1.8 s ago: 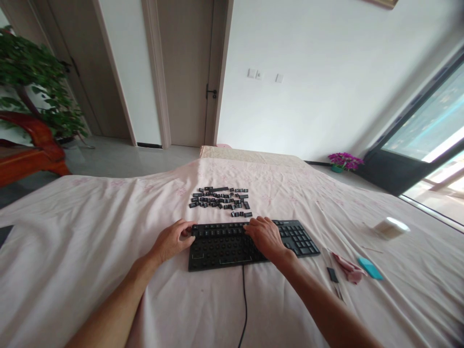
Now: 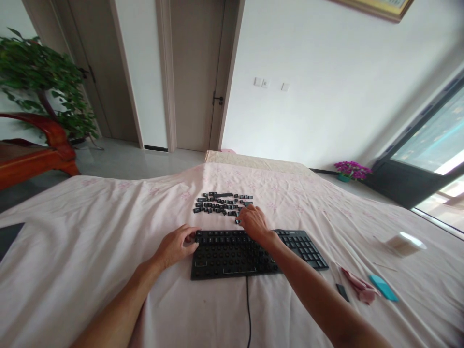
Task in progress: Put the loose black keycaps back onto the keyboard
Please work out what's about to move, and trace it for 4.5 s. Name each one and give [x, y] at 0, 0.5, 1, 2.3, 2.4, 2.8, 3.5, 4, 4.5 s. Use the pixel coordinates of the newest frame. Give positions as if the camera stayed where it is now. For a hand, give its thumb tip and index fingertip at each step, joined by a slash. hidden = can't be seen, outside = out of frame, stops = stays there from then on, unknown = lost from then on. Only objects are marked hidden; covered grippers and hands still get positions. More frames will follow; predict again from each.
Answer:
small black keycap: [237, 221] [236, 221] [233, 218] [255, 239] [255, 239] [254, 237] hidden hidden hidden
small black keycap: [241, 222] [241, 222] [241, 222] [241, 222] [241, 222] [241, 222] [241, 222] [241, 221] [263, 236]
right hand: [240, 222]/[238, 223] [239, 221]/[236, 220] [236, 219]/[234, 217] [258, 240]/[256, 240] [258, 240]/[257, 241] [261, 244]/[254, 242] [247, 222]/[245, 222] [240, 220]/[242, 222] [263, 235]/[260, 235]

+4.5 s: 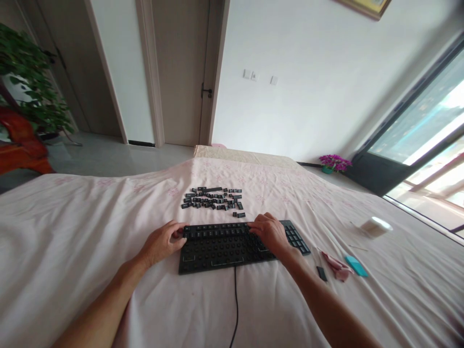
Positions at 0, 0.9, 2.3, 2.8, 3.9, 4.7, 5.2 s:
small black keycap: [235, 215] [235, 215] [233, 214] [232, 212] [254, 229] stops
right hand: [251, 226]/[248, 226] [251, 234]/[247, 231] [233, 212]/[235, 215] [235, 213]/[233, 213] [253, 230]/[252, 231] stops

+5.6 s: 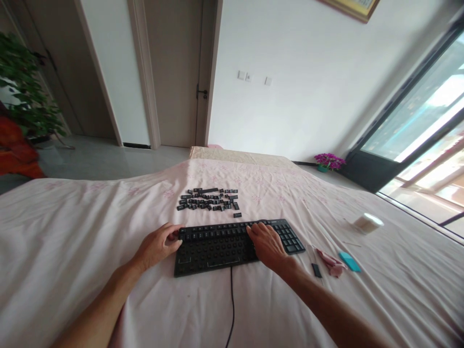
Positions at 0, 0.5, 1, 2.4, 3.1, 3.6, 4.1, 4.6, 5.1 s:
black wired keyboard: [241, 246] [241, 246] [241, 246] [241, 246] [238, 235] stops
wide black keycap: [237, 215] [237, 215] [250, 213] [258, 228] hidden hidden hidden hidden hidden
black keycap: [181, 208] [181, 208] [181, 208] [181, 208] [181, 208] [181, 208] [178, 207] [178, 207] [191, 204]
left hand: [179, 241]/[183, 228] [179, 241]/[184, 229] [179, 241]/[184, 229] [179, 241]/[184, 229] [178, 233]/[179, 223] [171, 227]/[178, 222] [170, 228]/[179, 222] stops
right hand: [257, 240]/[247, 231] [240, 214]/[238, 213] [251, 215]/[247, 213] [261, 239]/[252, 229] [280, 219]/[279, 215] [194, 208]/[193, 208] [180, 204]/[182, 207] [178, 206]/[179, 209] [192, 203]/[189, 197]

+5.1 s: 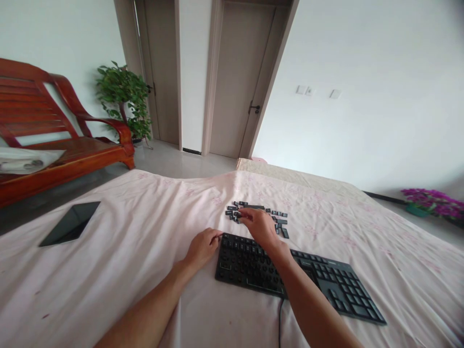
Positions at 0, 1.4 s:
black keycap: [240, 219] [237, 248]
right hand: [241, 218]/[239, 211] [241, 247]/[235, 243]

